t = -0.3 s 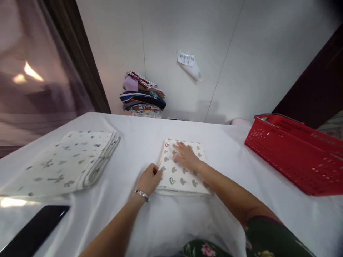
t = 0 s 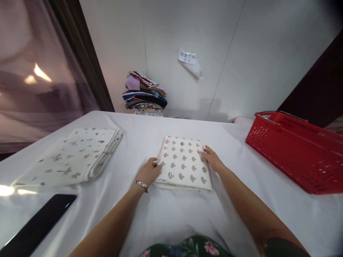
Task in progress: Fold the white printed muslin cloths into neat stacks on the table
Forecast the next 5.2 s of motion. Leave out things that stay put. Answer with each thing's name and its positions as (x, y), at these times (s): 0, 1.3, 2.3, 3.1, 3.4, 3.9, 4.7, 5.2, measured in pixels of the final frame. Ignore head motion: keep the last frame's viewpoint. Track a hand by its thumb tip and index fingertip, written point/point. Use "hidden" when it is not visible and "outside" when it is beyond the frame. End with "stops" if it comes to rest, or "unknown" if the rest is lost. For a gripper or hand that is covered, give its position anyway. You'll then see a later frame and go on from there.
white mushroom-print muslin cloth: (183, 163) (191, 158) (191, 157) (189, 159) (188, 160) stops
left hand: (160, 166)/(158, 161) (176, 164)/(174, 156) (180, 177)/(181, 168) (164, 178)/(171, 168) (165, 174)/(168, 171) (168, 173)/(164, 166) (166, 169)/(164, 165) (166, 167)/(171, 169)
right hand: (201, 152)/(205, 146) (213, 171)/(216, 162) (213, 183)/(212, 168) (216, 181)/(211, 170) (209, 183)/(203, 170) (177, 185)/(176, 168) (179, 174)/(174, 160) (179, 172)/(177, 159)

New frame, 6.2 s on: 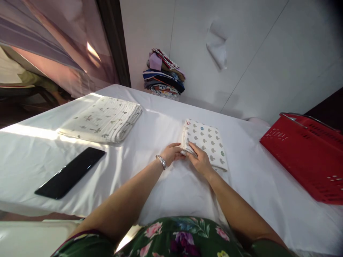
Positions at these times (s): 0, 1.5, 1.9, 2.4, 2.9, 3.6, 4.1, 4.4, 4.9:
left hand: (184, 150)/(181, 144) (186, 150)/(183, 151) (187, 149)/(185, 151) (189, 148)/(184, 152) (186, 150)/(184, 152) (185, 146)/(186, 151) (186, 148)/(184, 152) (184, 150)/(181, 154) (182, 151)/(180, 155)
right hand: (188, 154)/(188, 143) (187, 154)/(185, 145) (196, 146)/(192, 142) (198, 146)/(194, 142) (189, 153)/(186, 144) (190, 154)/(184, 145) (190, 154)/(188, 143) (202, 153)/(202, 147) (183, 129)/(184, 123)

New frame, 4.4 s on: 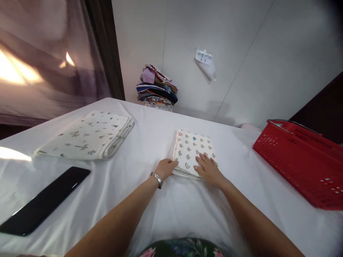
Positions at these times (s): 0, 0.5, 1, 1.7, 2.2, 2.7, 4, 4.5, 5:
white mushroom-print muslin cloth: (194, 154) (193, 156) (194, 157) (194, 160) (194, 158) (177, 120) (168, 146) (170, 147) (171, 147)
left hand: (178, 163)/(175, 167) (176, 164)/(174, 168) (175, 163)/(173, 167) (175, 165)/(172, 159) (174, 168)/(177, 160) (153, 127)/(153, 125) (190, 161)/(189, 154) (194, 160)/(192, 158) (185, 163)/(190, 156)
right hand: (197, 165)/(196, 158) (177, 141)/(178, 134) (180, 136)/(180, 134) (185, 137)/(179, 133) (186, 135)/(182, 133) (194, 103)/(193, 99) (197, 157)/(195, 152) (198, 160)/(195, 150) (195, 155)/(197, 148)

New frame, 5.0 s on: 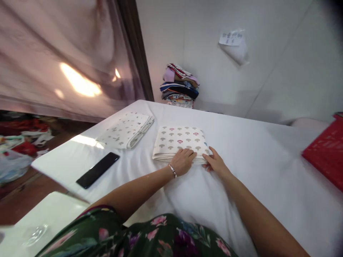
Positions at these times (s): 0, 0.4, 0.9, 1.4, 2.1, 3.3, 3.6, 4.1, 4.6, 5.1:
left hand: (190, 161)/(197, 155) (157, 156)/(164, 150) (153, 151)/(152, 156) (156, 154)/(153, 156) (167, 149)/(164, 140) unknown
right hand: (203, 154)/(209, 147) (203, 157)/(209, 148) (203, 157)/(207, 149) (201, 160)/(206, 148) (195, 147)/(195, 135) (181, 131)/(185, 127) (181, 131)/(185, 128) (182, 144)/(186, 137) (186, 151)/(189, 144) (198, 155)/(199, 149)

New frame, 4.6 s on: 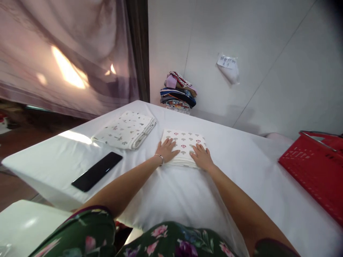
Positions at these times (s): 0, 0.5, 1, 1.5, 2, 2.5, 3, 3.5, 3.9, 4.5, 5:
left hand: (179, 151)/(176, 143) (170, 155)/(169, 148) (181, 159)/(182, 156) (180, 156)/(181, 157) (181, 161)/(182, 159) (182, 159)/(180, 160) (181, 158)/(180, 159) (181, 156)/(179, 158) (181, 160)/(179, 161) (177, 162)/(177, 162) (171, 155)/(165, 160)
right hand: (192, 154)/(192, 148) (204, 158)/(203, 153) (199, 162)/(195, 158) (198, 160)/(195, 159) (197, 164)/(194, 161) (199, 162)/(196, 161) (198, 163)/(195, 161) (194, 161)/(192, 156) (201, 164)/(197, 161) (199, 168)/(195, 164) (198, 168)/(194, 167)

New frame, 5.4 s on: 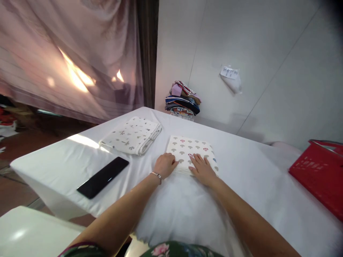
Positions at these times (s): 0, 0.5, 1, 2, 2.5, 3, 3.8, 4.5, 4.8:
white mushroom-print muslin cloth: (190, 155) (191, 155) (191, 155) (193, 155) (211, 160) stops
left hand: (177, 162)/(173, 166) (186, 160)/(185, 151) (185, 161)/(184, 152) (179, 146)/(174, 146) (189, 149)/(188, 152) (188, 157)/(188, 159) (191, 144)/(190, 147) unknown
right hand: (192, 165)/(191, 156) (191, 164)/(190, 156) (199, 149)/(202, 144) (212, 155)/(218, 149) (229, 163)/(232, 157) (198, 161)/(197, 153) stops

